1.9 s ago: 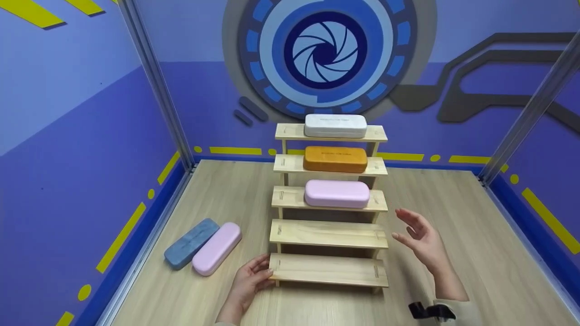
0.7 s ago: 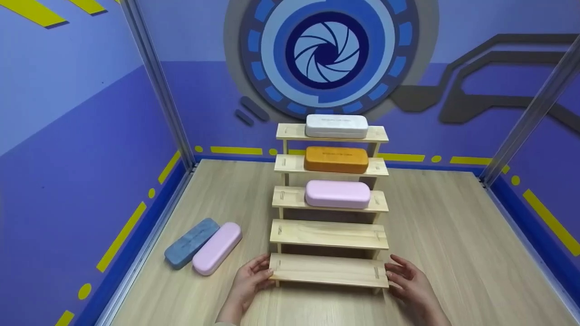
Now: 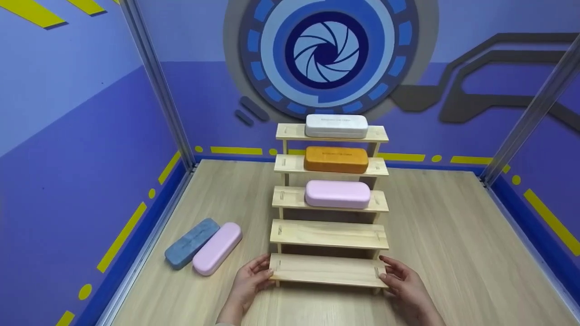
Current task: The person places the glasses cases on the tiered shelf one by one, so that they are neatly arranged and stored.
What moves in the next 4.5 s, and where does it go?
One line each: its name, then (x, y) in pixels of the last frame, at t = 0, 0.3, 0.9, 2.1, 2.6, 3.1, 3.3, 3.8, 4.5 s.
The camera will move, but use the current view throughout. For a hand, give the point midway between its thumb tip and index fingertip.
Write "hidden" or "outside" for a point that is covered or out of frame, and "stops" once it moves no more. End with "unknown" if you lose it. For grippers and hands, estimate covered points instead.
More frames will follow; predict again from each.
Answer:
pink glasses case: (217, 248) (217, 248) (217, 248) (217, 247) (218, 246) (218, 248) (219, 249) (218, 245) (220, 234)
left hand: (275, 264) (274, 264) (234, 260) (205, 262) (211, 259) (211, 260) (211, 261) (211, 259) (212, 248)

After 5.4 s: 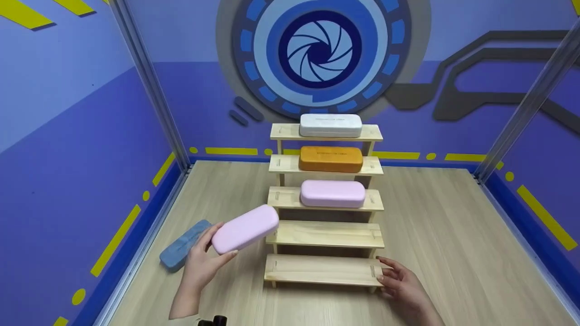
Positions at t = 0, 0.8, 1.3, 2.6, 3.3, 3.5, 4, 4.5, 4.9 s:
pink glasses case: (246, 229) (286, 225) (314, 228) (329, 229) stops
left hand: (234, 239) (274, 231) (301, 231) (317, 229) (315, 228) (312, 228) (301, 231) (283, 232) (260, 232)

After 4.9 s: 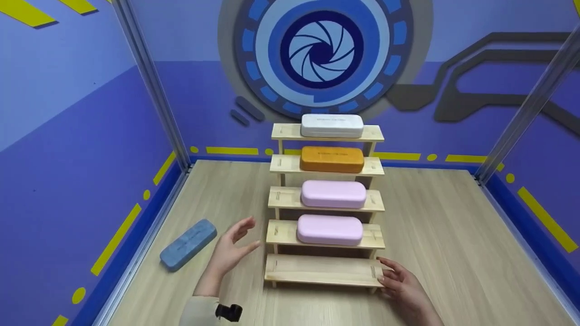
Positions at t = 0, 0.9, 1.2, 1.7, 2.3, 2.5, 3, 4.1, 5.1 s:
blue-gray glasses case: (188, 244) (188, 244) (188, 244) (188, 244) (189, 243) (189, 243) (187, 245) (195, 235) (224, 219)
left hand: (260, 232) (202, 237) (182, 242) (174, 251) (179, 256) (181, 257) (180, 258) (187, 248) (213, 232)

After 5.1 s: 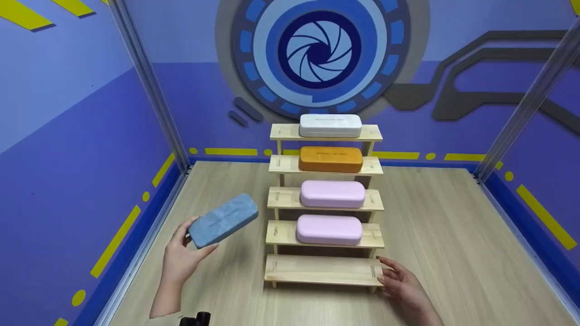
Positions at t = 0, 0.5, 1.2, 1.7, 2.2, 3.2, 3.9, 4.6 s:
blue-gray glasses case: (223, 220) (247, 223) (293, 240) (314, 252) (331, 262) (331, 268) (331, 268) hidden
left hand: (212, 233) (234, 232) (277, 246) (298, 256) (315, 264) stops

